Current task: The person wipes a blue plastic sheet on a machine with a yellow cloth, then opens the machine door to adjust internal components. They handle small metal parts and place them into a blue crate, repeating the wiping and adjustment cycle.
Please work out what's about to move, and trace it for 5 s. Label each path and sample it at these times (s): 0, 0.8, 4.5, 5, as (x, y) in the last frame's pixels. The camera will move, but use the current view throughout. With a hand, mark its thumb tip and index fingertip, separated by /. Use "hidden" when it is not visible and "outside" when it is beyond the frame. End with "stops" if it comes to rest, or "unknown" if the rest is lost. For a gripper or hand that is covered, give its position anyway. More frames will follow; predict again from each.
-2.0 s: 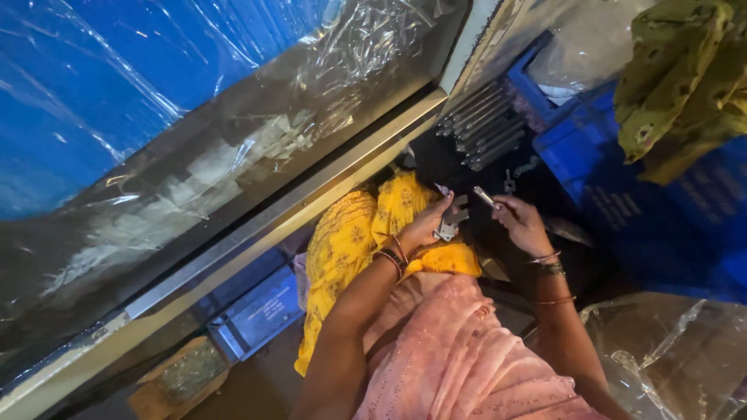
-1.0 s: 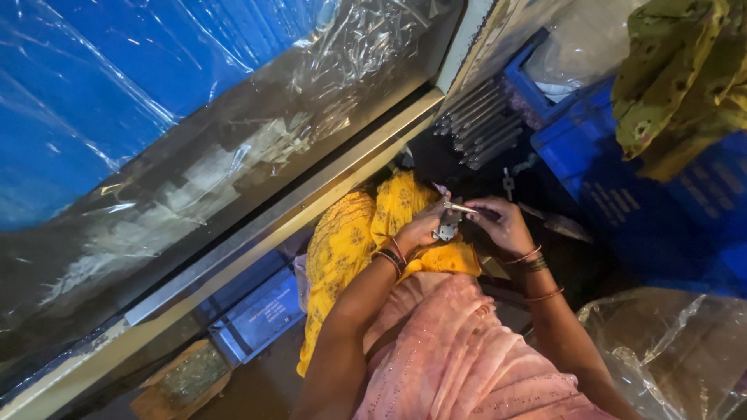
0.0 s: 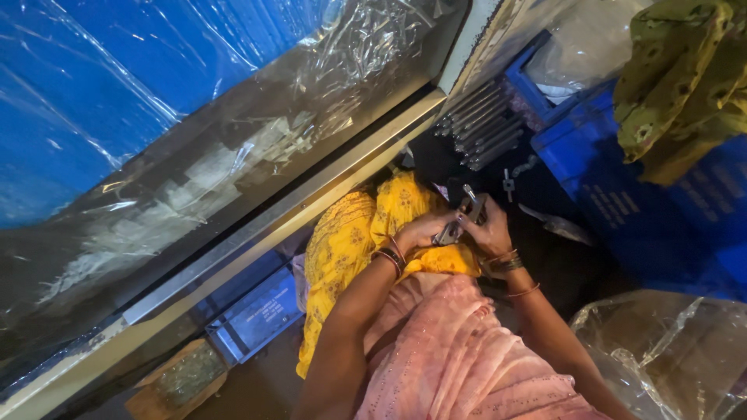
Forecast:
small metal pin: (470, 196) (468, 226) hidden hidden
flat metal snap gauge: (449, 231) (452, 231) (553, 189) (553, 189)
left hand: (463, 210)/(472, 216) (464, 219)/(466, 211) outside outside
right hand: (459, 216)/(469, 207) (462, 230)/(453, 226) unknown

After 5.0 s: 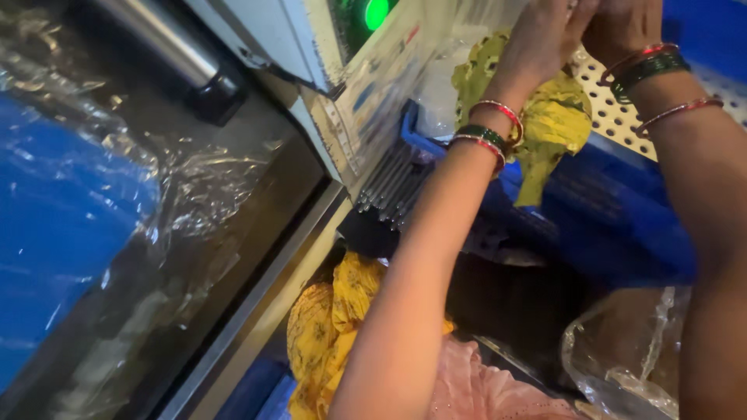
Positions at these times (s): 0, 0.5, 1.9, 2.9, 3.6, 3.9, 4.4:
left hand: outside (431, 174)/(439, 160) (416, 270)/(398, 260) (406, 274)/(384, 274) (383, 250)/(391, 267) (384, 250)/(392, 266) (448, 205)/(441, 213)

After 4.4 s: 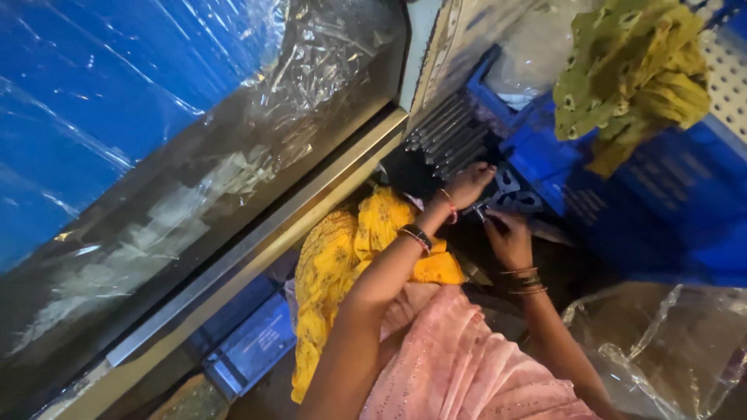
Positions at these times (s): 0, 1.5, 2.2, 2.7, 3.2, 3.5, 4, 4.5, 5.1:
yellow-green patterned cloth: (633, 76) (678, 15) (611, 42) stops
left hand: (499, 163)/(485, 171) (662, 78)/(670, 44) (367, 4)/outside outside (159, 3)/outside outside outside outside outside
right hand: (487, 221)/(489, 211) outside/(705, 2) outside outside unknown

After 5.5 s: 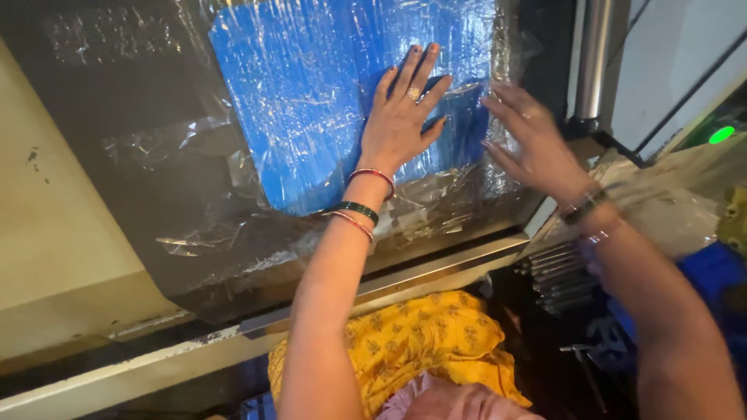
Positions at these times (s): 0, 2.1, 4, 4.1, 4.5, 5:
yellow-green patterned cloth: (735, 228) (563, 73) hidden hidden hidden hidden
left hand: (442, 120)/(449, 76) (444, 122)/(451, 81) (442, 122)/(448, 78) (442, 121)/(448, 78) (440, 119)/(444, 76) (398, 100)/(405, 70)
right hand: (491, 145)/(491, 98) (597, 34)/(595, 35) unknown

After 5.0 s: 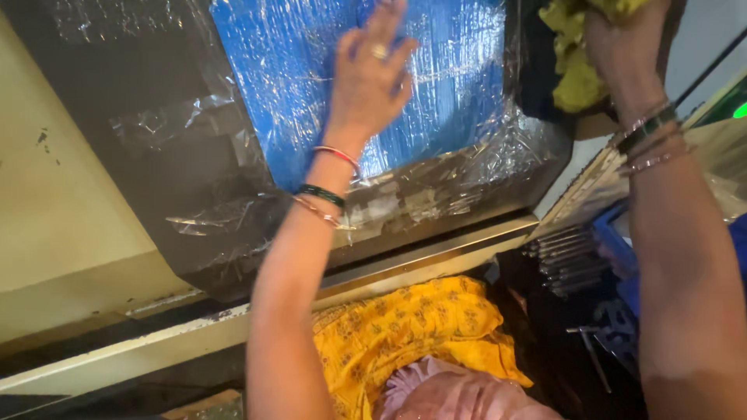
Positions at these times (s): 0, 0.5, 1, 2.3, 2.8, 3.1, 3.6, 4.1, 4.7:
yellow-green patterned cloth: hidden (576, 80) (671, 178) (605, 137) (606, 135) (594, 134) (603, 141) outside (684, 62)
left hand: (404, 76)/(410, 43) (327, 53)/(324, 16) (329, 57)/(323, 20) stops

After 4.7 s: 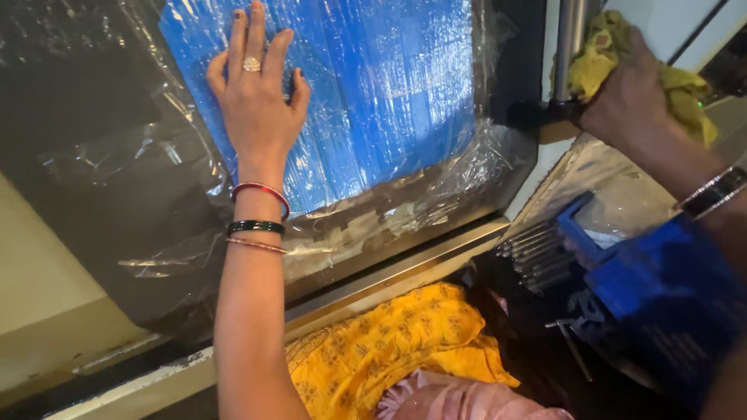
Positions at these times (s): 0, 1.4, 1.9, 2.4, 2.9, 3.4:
yellow-green patterned cloth: (630, 70) outside outside (582, 9) (587, 44) (599, 64)
right hand: (576, 87)/(580, 54) outside outside outside (567, 50)/(571, 34) (597, 93)/(595, 65)

